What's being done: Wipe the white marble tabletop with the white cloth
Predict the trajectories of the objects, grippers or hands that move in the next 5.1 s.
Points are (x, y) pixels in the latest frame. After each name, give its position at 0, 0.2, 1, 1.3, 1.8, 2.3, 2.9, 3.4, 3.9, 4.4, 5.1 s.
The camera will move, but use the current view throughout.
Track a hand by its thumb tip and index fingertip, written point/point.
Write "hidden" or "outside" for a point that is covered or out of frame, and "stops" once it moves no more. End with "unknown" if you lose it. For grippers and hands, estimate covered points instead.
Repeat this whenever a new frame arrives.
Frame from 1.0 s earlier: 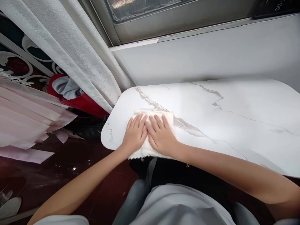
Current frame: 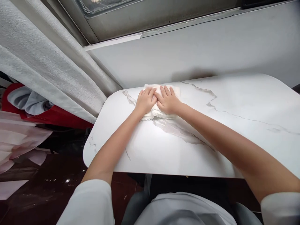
white cloth: (159, 102) (161, 93) (180, 94) (185, 115) (209, 152) (230, 148) (197, 94) (205, 88) (220, 94) (245, 138) outside
left hand: (155, 97)/(157, 90) (156, 87)/(158, 83) (177, 88)/(176, 83) (183, 105)/(180, 97) (210, 146)/(202, 126) (234, 146)/(225, 123) (197, 90)/(193, 80) (206, 81)/(203, 75) (222, 89)/(217, 80) (253, 135)/(241, 113) outside
right hand: (157, 101)/(154, 92) (158, 89)/(156, 86) (182, 89)/(178, 84) (188, 107)/(182, 99) (212, 144)/(203, 126) (233, 139)/(223, 122) (200, 86)/(193, 81) (209, 78)/(202, 74) (223, 85)/(216, 79) (251, 126)/(239, 111) outside/(297, 129)

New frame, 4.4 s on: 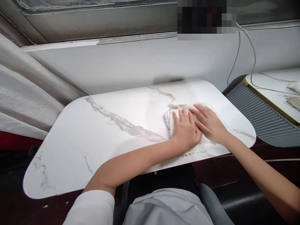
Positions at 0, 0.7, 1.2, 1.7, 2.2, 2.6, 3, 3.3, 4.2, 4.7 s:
white cloth: (193, 130) (227, 140) (205, 107) (198, 91) (207, 94) (223, 113) (232, 129) (227, 137) (199, 111) (183, 91)
left hand: (197, 127)/(190, 111) (235, 136)/(224, 120) (207, 102)/(205, 94) (200, 85)/(199, 81) (209, 89)/(206, 84) (229, 108)/(223, 98) (242, 127)/(234, 113) (237, 135)/(231, 119) (201, 105)/(200, 97) (183, 83)/(183, 81)
right hand: (195, 120)/(189, 110) (232, 130)/(221, 119) (208, 98)/(202, 92) (201, 83)/(196, 78) (211, 87)/(207, 80) (228, 104)/(223, 96) (242, 122)/(236, 110) (238, 130)/(231, 116) (203, 100)/(197, 94) (185, 82)/(182, 79)

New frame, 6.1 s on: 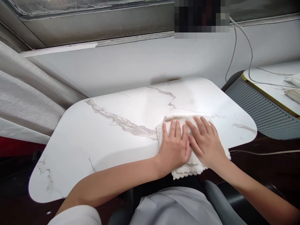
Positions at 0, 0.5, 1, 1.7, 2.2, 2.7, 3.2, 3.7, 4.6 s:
white cloth: (190, 146) (169, 126) (162, 99) (157, 93) (150, 97) (155, 123) (148, 159) (137, 124) (133, 98)
left hand: (189, 142)/(186, 126) (169, 117)/(170, 111) (161, 90)/(162, 86) (153, 84)/(155, 83) (146, 90)/(147, 86) (152, 114)/(152, 106) (143, 146)/(144, 132) (134, 114)/(136, 108) (128, 90)/(131, 87)
right hand: (189, 137)/(184, 119) (173, 115)/(170, 106) (165, 89)/(162, 86) (158, 83)/(156, 81) (151, 89)/(148, 84) (156, 115)/(154, 105) (148, 149)/(143, 132) (138, 115)/(137, 103) (133, 90)/(133, 88)

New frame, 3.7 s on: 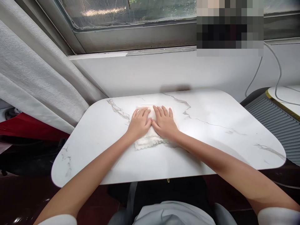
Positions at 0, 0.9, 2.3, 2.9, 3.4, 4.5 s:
white cloth: (151, 128) (149, 103) (120, 164) (116, 140) (128, 106) (98, 122)
left hand: (149, 118)/(152, 112) (146, 94)/(148, 92) (117, 155)/(124, 140) (112, 132)/(118, 124) (123, 100)/(126, 98) (95, 115)/(99, 111)
right hand: (153, 120)/(153, 107) (150, 95)/(151, 93) (116, 173)/(116, 150) (112, 142)/(113, 127) (127, 103)/(130, 97) (95, 122)/(99, 112)

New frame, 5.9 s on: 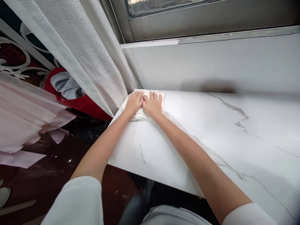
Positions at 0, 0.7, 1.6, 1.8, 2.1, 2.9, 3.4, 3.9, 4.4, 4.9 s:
white cloth: (143, 106) (156, 100) (145, 153) (154, 161) (165, 152) (174, 100) (185, 100) (192, 129) (219, 187) (247, 181)
left hand: (142, 98)/(145, 95) (154, 93)/(156, 90) (144, 144)/(145, 132) (153, 152)/(155, 137) (163, 142)/(165, 129) (173, 92)/(176, 90) (184, 93)/(187, 90) (194, 120)/(193, 111) (227, 176)/(214, 149) (251, 168)/(241, 144)
right hand: (145, 101)/(143, 97) (157, 97)/(157, 92) (147, 155)/(146, 137) (156, 165)/(154, 144) (166, 153)/(164, 135) (176, 97)/(174, 90) (189, 98)/(186, 92) (198, 128)/(192, 115) (228, 187)/(219, 160) (256, 172)/(239, 154)

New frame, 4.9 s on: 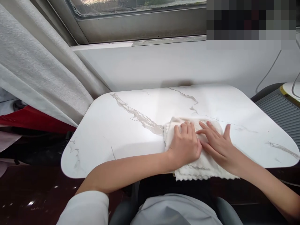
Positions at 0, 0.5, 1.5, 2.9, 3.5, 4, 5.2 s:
white cloth: (198, 149) (172, 101) (194, 106) (226, 127) (208, 97) (228, 100) (267, 142)
left hand: (198, 138)/(192, 123) (173, 93)/(172, 90) (196, 98)/(194, 93) (234, 119)/(230, 109) (212, 89)/(211, 86) (236, 92)/(231, 88) (283, 137)/(273, 124)
right hand: (201, 140)/(193, 131) (177, 92)/(173, 89) (200, 99)/(197, 92) (236, 118)/(227, 108) (214, 88)/(208, 84) (237, 91)/(231, 86) (283, 134)/(271, 122)

